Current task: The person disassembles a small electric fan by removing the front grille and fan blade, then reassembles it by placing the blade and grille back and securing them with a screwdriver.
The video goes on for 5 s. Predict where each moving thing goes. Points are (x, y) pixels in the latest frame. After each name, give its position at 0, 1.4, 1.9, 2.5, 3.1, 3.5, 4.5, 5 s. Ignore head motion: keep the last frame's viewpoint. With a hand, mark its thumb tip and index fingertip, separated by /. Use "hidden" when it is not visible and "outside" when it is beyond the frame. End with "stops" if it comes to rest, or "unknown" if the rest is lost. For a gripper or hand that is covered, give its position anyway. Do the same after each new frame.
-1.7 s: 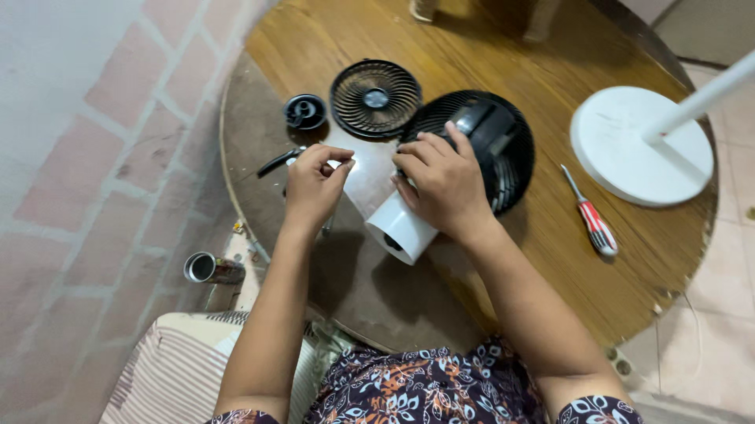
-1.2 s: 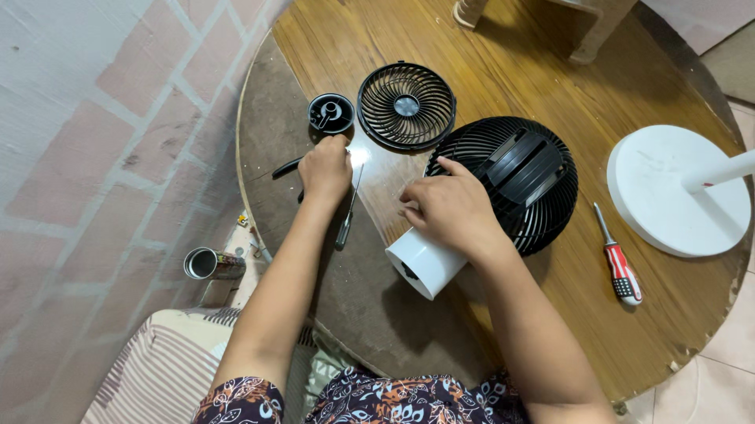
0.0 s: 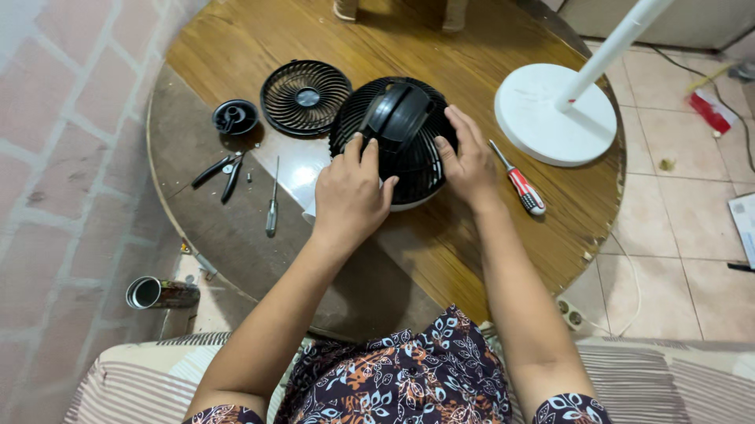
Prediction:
black fan head with white neck: (392, 141) (411, 153) (401, 151) (407, 152) (405, 157) (407, 155) (418, 144) (410, 146)
left hand: (393, 182)/(372, 139) (390, 182)/(371, 134) (427, 183)/(399, 137) (400, 186)/(389, 132) (413, 167)/(385, 129) (410, 165)/(388, 122) (487, 171)/(487, 150) (482, 176)/(483, 155)
right hand: (439, 137)/(448, 110) (449, 154)/(477, 128) (461, 135)/(448, 99) (454, 160)/(469, 121) (452, 128)/(457, 93) (456, 130)/(456, 103) (518, 185)/(543, 165) (522, 187)/(535, 176)

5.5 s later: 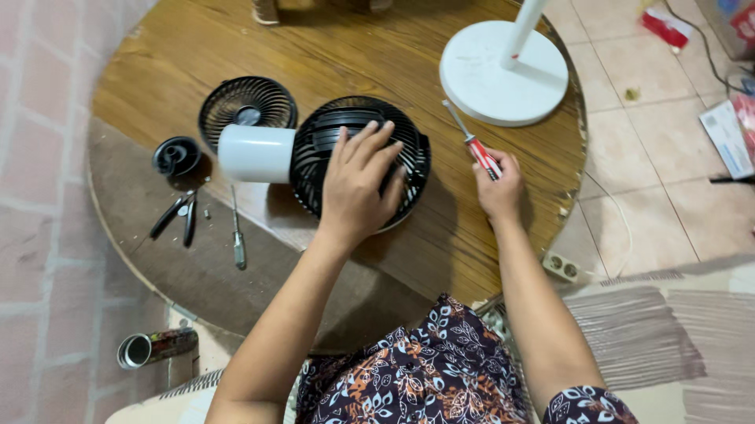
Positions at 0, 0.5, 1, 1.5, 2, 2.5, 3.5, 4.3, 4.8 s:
black fan head with white neck: (348, 161) (347, 170) (342, 171) (341, 171) (341, 170) (342, 177) (329, 175) stops
red, white and black handled screwdriver: (477, 147) (431, 139) (388, 171) (364, 197) (364, 194) (369, 200) (365, 206) (364, 206) (369, 203)
left hand: (400, 167)/(397, 143) (336, 167)/(328, 133) (333, 166)/(325, 133) (331, 167)/(323, 133) (331, 166)/(323, 132) (344, 180)/(322, 142) (379, 226)/(376, 202) (376, 228)/(374, 205) (380, 224)/(372, 203)
right hand: (479, 165)/(486, 153) (469, 143)/(478, 119) (399, 165)/(410, 119) (364, 206)/(365, 159) (359, 211)/(365, 167) (354, 223)/(379, 175) (381, 213)/(365, 184) (379, 200)/(361, 183) (370, 198)/(378, 182)

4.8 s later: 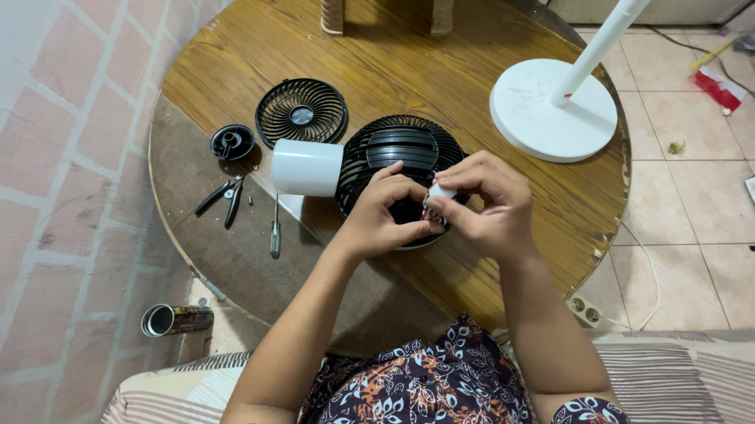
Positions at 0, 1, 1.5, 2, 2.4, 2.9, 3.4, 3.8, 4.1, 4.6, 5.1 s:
right hand: (432, 200)/(444, 185) (450, 193)/(438, 182) (429, 199)/(442, 186) (441, 197)/(427, 188) (435, 205)/(437, 194) (425, 214)/(436, 183) (449, 196)/(428, 184) (426, 208)/(441, 184) (445, 200)/(431, 193) (423, 215)/(437, 187) (440, 203)/(427, 169)

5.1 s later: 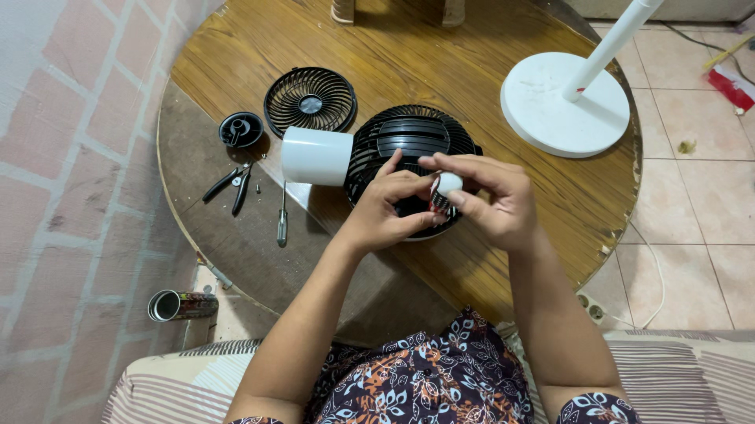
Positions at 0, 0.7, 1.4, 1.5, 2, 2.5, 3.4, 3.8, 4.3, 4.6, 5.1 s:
red, white and black handled screwdriver: (442, 193) (444, 192) (444, 192) (443, 192) (445, 192) (442, 195) (445, 189) (452, 190) (448, 187) (445, 186) (473, 175)
left hand: (438, 221)/(440, 191) (436, 220)/(436, 183) (436, 219)/(434, 186) (436, 217)/(430, 190) (436, 221)/(441, 176) (435, 223)/(435, 182) (435, 221)/(437, 192) (440, 220)/(439, 177) (436, 219)/(436, 180) (438, 216)/(432, 179) (418, 197)/(427, 173)
right hand: (453, 195)/(440, 160) (448, 191)/(438, 164) (436, 199)/(445, 159) (434, 204)/(451, 166) (466, 192)/(439, 159) (439, 198)/(445, 173) (456, 190)/(437, 153) (432, 204)/(455, 166) (443, 211)/(451, 148) (438, 205)/(447, 175) (485, 178)/(489, 136)

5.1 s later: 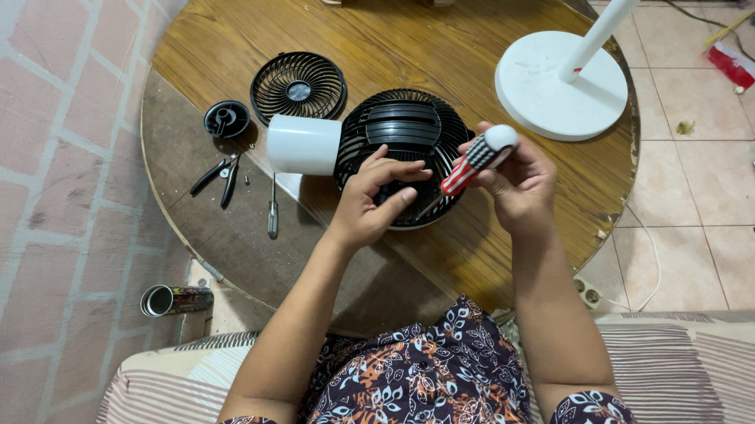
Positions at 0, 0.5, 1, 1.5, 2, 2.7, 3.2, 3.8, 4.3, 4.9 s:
black fan head with white neck: (394, 154) (395, 154) (394, 154) (400, 152) (406, 151) (406, 151) (406, 151) (390, 179) stops
red, white and black handled screwdriver: (467, 170) (486, 165) (484, 164) (527, 180) (543, 168) (547, 163) (546, 165) (525, 176) stops
small metal screw: hidden (405, 192) (415, 177) (445, 161) (566, 197) (567, 192) (513, 192) (268, 188) (239, 167) hidden
left hand: (411, 193)/(420, 167) (391, 204)/(418, 161) (411, 182)/(418, 171) (427, 172)/(435, 160) (540, 204)/(548, 195) (540, 206)/(560, 191) (494, 199)/(502, 188) (272, 194)/(270, 179) (246, 177)/(237, 167) (244, 171)/(235, 160)
right hand: (480, 173)/(485, 128) (534, 156)/(517, 150) (525, 163)/(525, 147) (548, 196)/(564, 182) (548, 178)/(567, 180) (545, 177)/(571, 174) (535, 179)/(551, 174) (328, 197)/(320, 156) (322, 205)/(299, 139) (316, 202)/(296, 138)

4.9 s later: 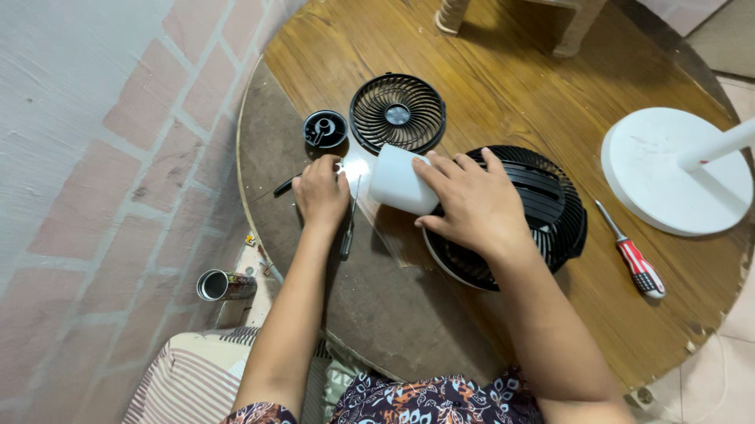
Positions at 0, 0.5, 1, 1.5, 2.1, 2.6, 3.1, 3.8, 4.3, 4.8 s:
black fan head with white neck: (495, 214) (504, 210) (493, 199) (486, 194) (496, 194) (497, 199) (503, 192) (500, 189) (508, 189) (503, 185)
red, white and black handled screwdriver: (631, 254) (631, 254) (631, 254) (631, 254) (631, 254) (631, 254) (631, 254) (631, 254) (631, 254) (630, 227)
left hand: (342, 173)/(337, 160) (390, 191)/(387, 175) (507, 233)/(494, 190) (506, 243)/(492, 186) (489, 227)/(490, 168) (523, 250)/(511, 200) (511, 240)/(511, 186) (471, 215)/(484, 164) (543, 237)/(556, 207) (602, 246)/(609, 233)
right hand: (421, 227)/(418, 160) (461, 190)/(466, 180) (576, 193)/(568, 171) (575, 203)/(569, 179) (565, 234)/(576, 209) (569, 184)/(571, 152) (578, 183)/(576, 161) (565, 205)/(578, 188) (584, 227)/(600, 210) (621, 241)/(647, 236)

